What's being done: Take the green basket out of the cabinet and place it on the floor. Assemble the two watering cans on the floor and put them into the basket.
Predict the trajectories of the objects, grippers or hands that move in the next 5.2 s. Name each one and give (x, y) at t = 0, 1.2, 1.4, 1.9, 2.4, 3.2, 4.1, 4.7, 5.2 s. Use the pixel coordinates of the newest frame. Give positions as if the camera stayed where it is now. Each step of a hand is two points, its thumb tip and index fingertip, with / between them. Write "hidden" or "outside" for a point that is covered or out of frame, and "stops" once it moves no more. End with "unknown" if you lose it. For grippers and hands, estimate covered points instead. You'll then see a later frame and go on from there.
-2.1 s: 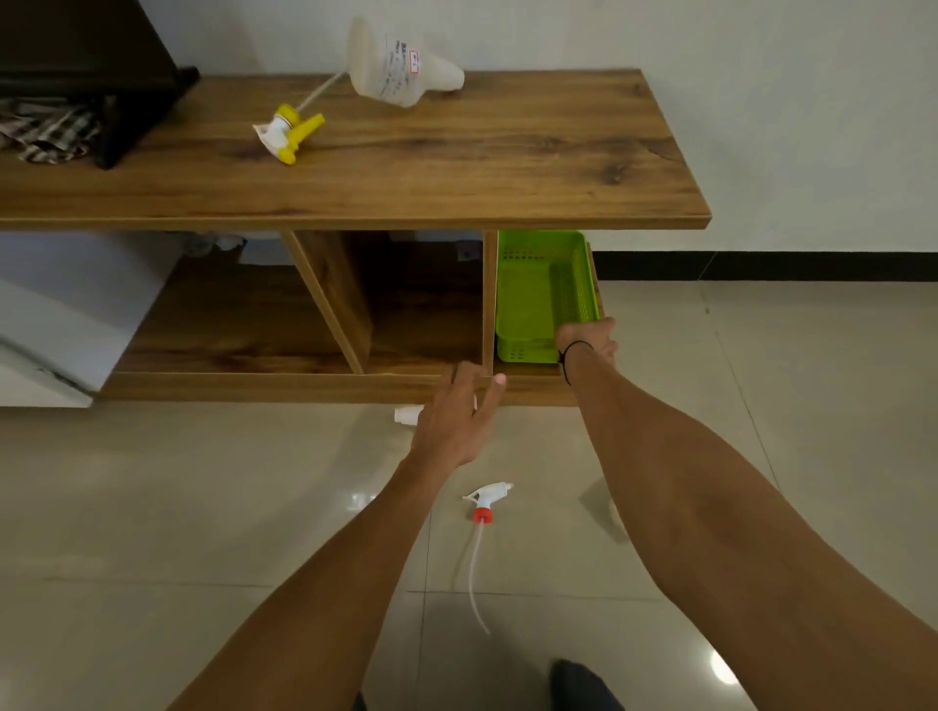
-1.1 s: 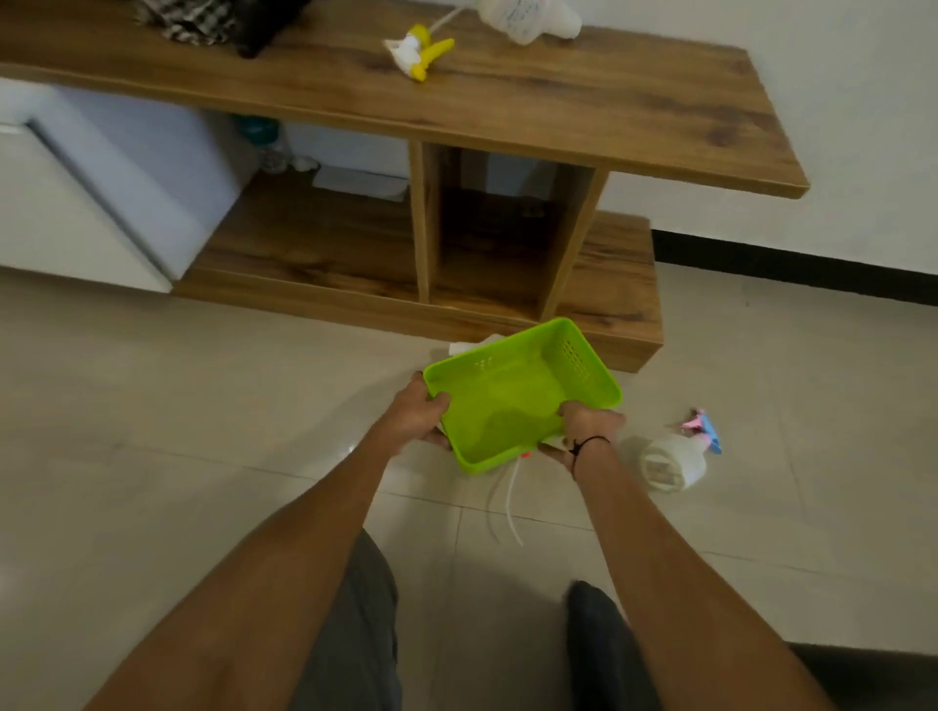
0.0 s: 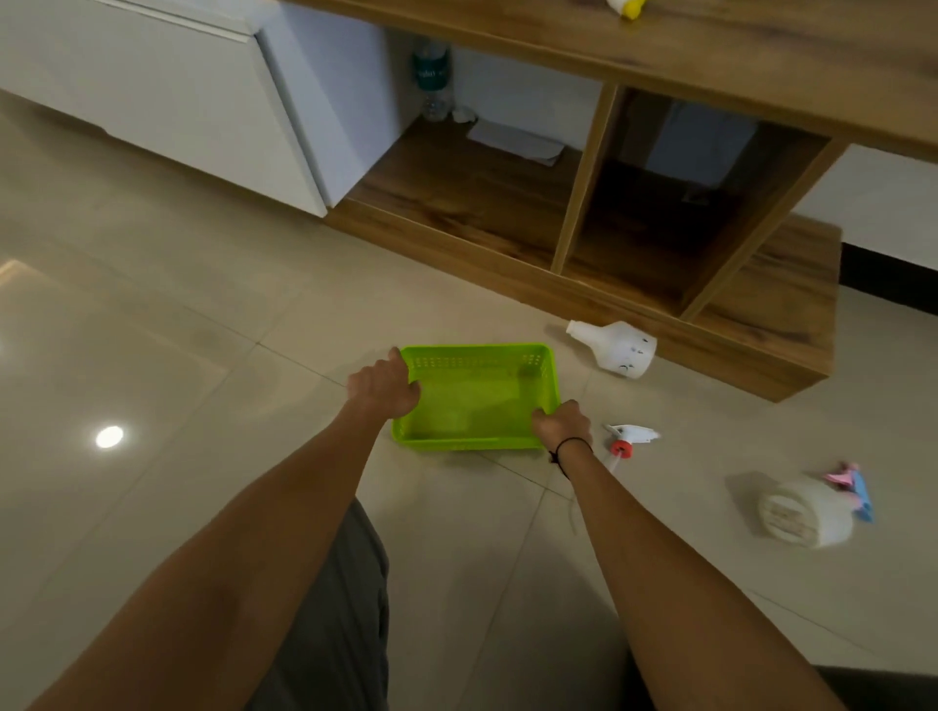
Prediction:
white bottle body for the red-collared sprayer: (617, 347) (627, 344) (630, 345) (625, 364) (616, 360) (611, 389) (608, 379) (596, 388) (601, 383)
white spray head with red collar: (629, 438) (631, 432) (632, 432) (637, 426) (683, 368) (722, 176) (651, 270) (629, 316) (637, 316)
left hand: (416, 380)/(389, 354) (601, 330)/(570, 343) (607, 322)/(582, 341) (599, 330)/(586, 343) (621, 298)/(617, 314) (633, 365)/(629, 367) (633, 348)/(634, 309) (632, 359)/(615, 290) (641, 361)/(599, 271)
right hand: (536, 411)/(558, 416) (621, 429)/(644, 440) (615, 429)/(640, 441) (618, 424)/(636, 433) (664, 385)/(670, 388) (706, 197)/(705, 186) (635, 302)/(651, 276) (619, 345)/(622, 322) (602, 343)/(622, 317)

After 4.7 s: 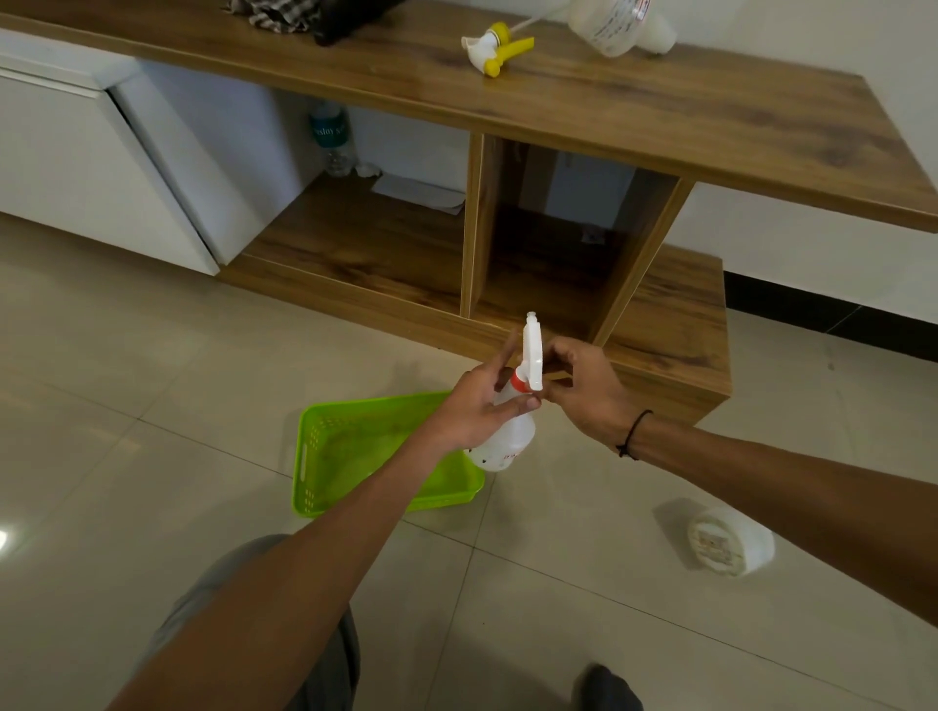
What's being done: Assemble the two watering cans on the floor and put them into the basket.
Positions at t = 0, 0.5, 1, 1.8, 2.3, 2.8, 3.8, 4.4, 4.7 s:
white bottle body for the red-collared sprayer: (503, 435) (507, 430) (488, 436) (490, 394) (472, 430) (448, 438) (425, 372) (422, 400) (433, 421)
white spray head with red collar: (531, 356) (538, 355) (531, 357) (548, 343) (541, 362) (511, 358) (527, 331) (498, 346) (458, 365)
left hand: (539, 400)/(517, 330) (547, 401)/(497, 313) (540, 414)/(482, 302) (516, 431)/(481, 348) (483, 457)/(488, 415) (455, 460)/(472, 428) (408, 361)/(416, 339) (419, 439)/(404, 391) (438, 459)/(422, 404)
right hand: (524, 387)/(523, 362) (505, 387)/(524, 357) (512, 396)/(524, 358) (514, 381)/(530, 360) (523, 410)/(515, 378) (491, 408)/(489, 379) (476, 338)/(496, 363) (454, 362)/(480, 377) (434, 389)/(470, 394)

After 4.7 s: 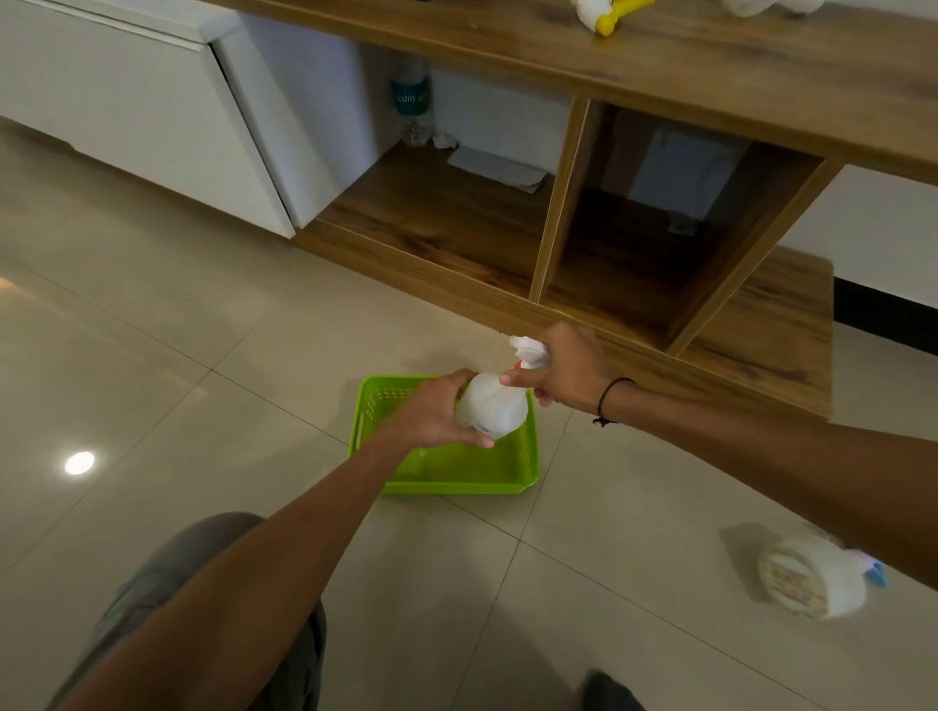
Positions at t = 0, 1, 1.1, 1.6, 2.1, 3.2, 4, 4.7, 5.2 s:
white spray head with red collar: (528, 352) (499, 376) stops
spray bottle with pink and blue head: (815, 576) (815, 576) (815, 576) (815, 576) (815, 576) (676, 464) (531, 438) (466, 439) (450, 448)
left hand: (494, 446)/(481, 387) (504, 441)/(482, 459) (520, 432)/(503, 460) (643, 466)/(636, 489) (758, 519)/(751, 522) (690, 500)/(677, 469) (513, 492)/(521, 425) (462, 488)/(450, 428) (440, 471)/(425, 439)
right hand: (500, 374)/(537, 384) (513, 397)/(537, 352) (530, 396)/(553, 354) (677, 472)/(693, 442) (784, 549)/(827, 510) (645, 509)/(672, 436) (580, 366)/(589, 382) (469, 390)/(485, 382) (424, 424)/(451, 407)

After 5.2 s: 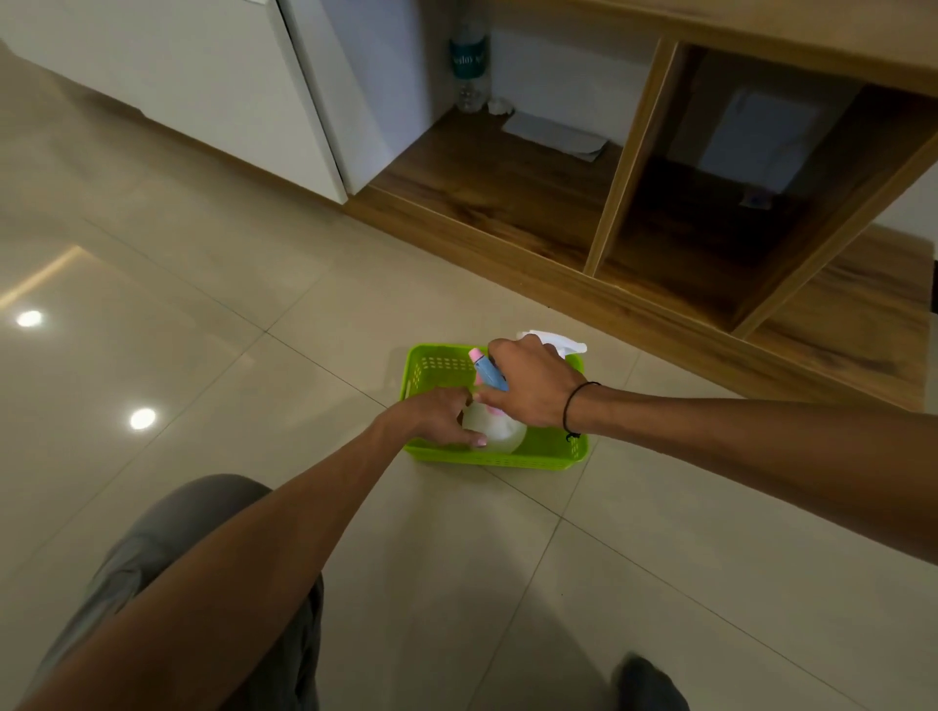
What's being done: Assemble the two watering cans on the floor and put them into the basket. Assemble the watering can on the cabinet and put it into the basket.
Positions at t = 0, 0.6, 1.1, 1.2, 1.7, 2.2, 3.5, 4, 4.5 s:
left hand: (484, 441)/(469, 410) (459, 302)/(459, 309) (564, 159)/(561, 165) (594, 112)/(592, 121) outside outside outside outside outside
right hand: (473, 392)/(501, 377) (488, 299)/(521, 311) (576, 142)/(601, 168) (606, 84)/(628, 116) outside outside outside outside outside

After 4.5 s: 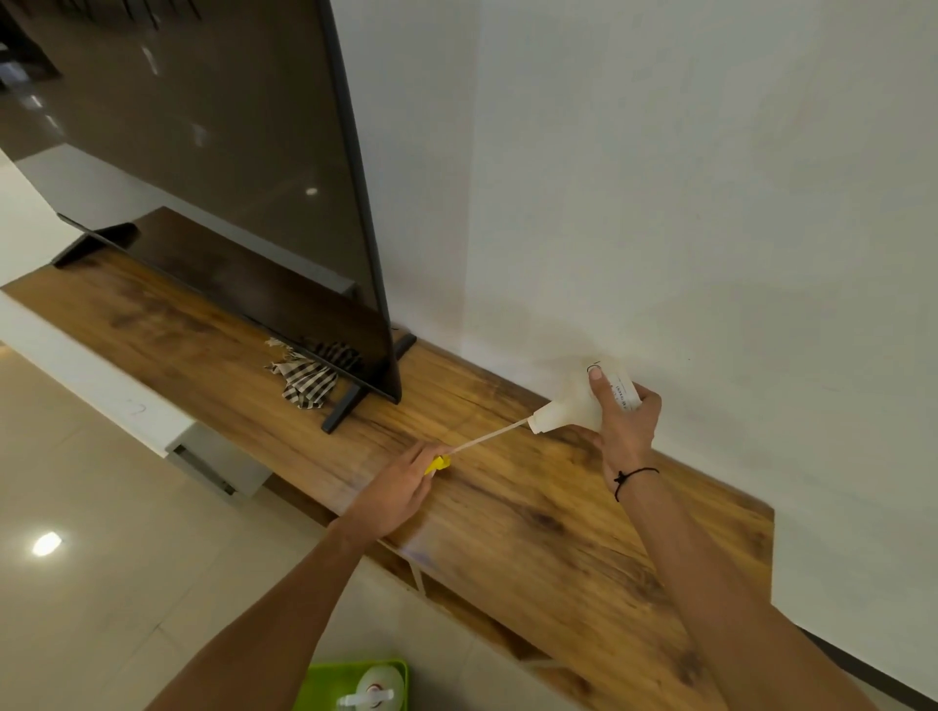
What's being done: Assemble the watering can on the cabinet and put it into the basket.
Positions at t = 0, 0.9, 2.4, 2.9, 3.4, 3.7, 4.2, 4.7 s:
translucent bottle body for the yellow sprayer: (589, 399) (548, 442) (520, 472) (522, 472) (528, 474) (518, 459) (493, 436) (501, 447)
yellow and white spray head: (435, 465) (453, 455) (513, 429) (511, 419) (523, 427) (533, 418) (574, 417) (590, 434)
left hand: (433, 472)/(450, 447) (456, 462)/(475, 435) (545, 466)/(531, 443) (544, 461)/(526, 435) (554, 505)/(524, 439) (550, 492)/(501, 429) (481, 432)/(484, 433) (486, 432)/(497, 441)
right hand: (594, 368)/(622, 385) (566, 415)/(565, 428) (525, 433)/(525, 420) (520, 432)/(527, 415) (528, 459)/(531, 421) (518, 443)/(537, 412) (541, 436)/(573, 426) (556, 437)/(584, 448)

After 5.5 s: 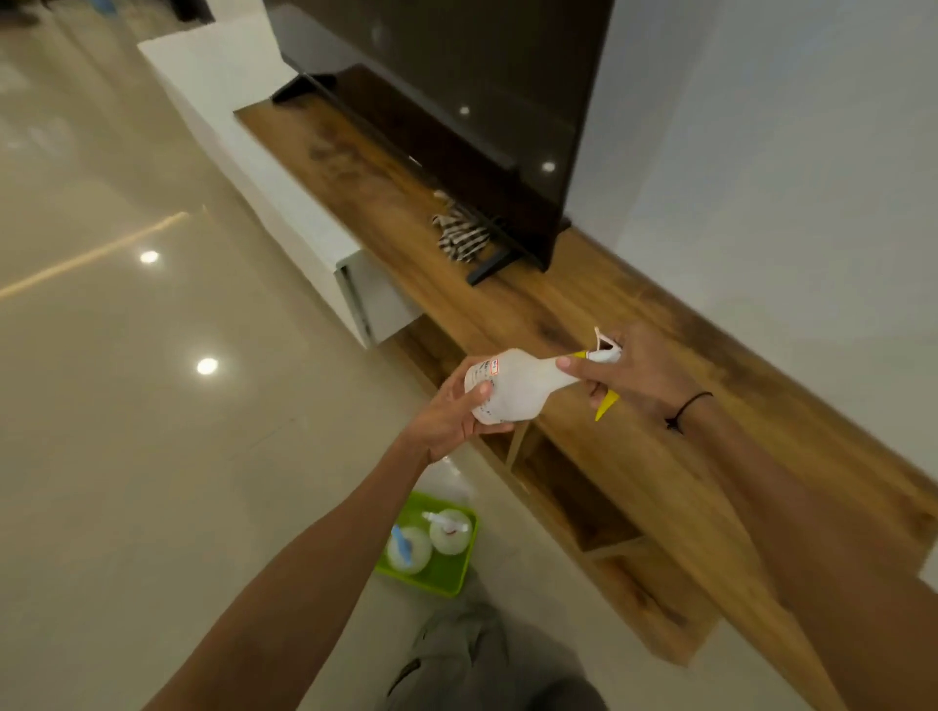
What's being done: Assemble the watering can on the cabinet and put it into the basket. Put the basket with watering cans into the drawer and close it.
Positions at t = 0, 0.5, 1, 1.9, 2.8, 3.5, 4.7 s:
green plastic basket: (428, 542) (428, 542) (428, 542) (422, 539) (410, 524) (396, 496) (373, 445)
translucent bottle body for the yellow sprayer: (511, 386) (379, 475) (356, 511) (365, 521) (365, 475) stops
yellow and white spray head: (604, 356) (429, 419) (379, 474) (380, 492) (357, 404) stops
left hand: (503, 379)/(504, 367) (370, 477)/(379, 446) (356, 520)/(363, 506) (349, 542)/(351, 537) (335, 513)/(343, 516) (312, 478)/(323, 472) (294, 401)/(299, 409)
right hand: (559, 359)/(587, 383) (388, 456)/(416, 441) (357, 500)/(367, 475) (353, 522)/(376, 489) (427, 477)/(433, 482) (426, 458)/(420, 462) (409, 412)/(400, 410)

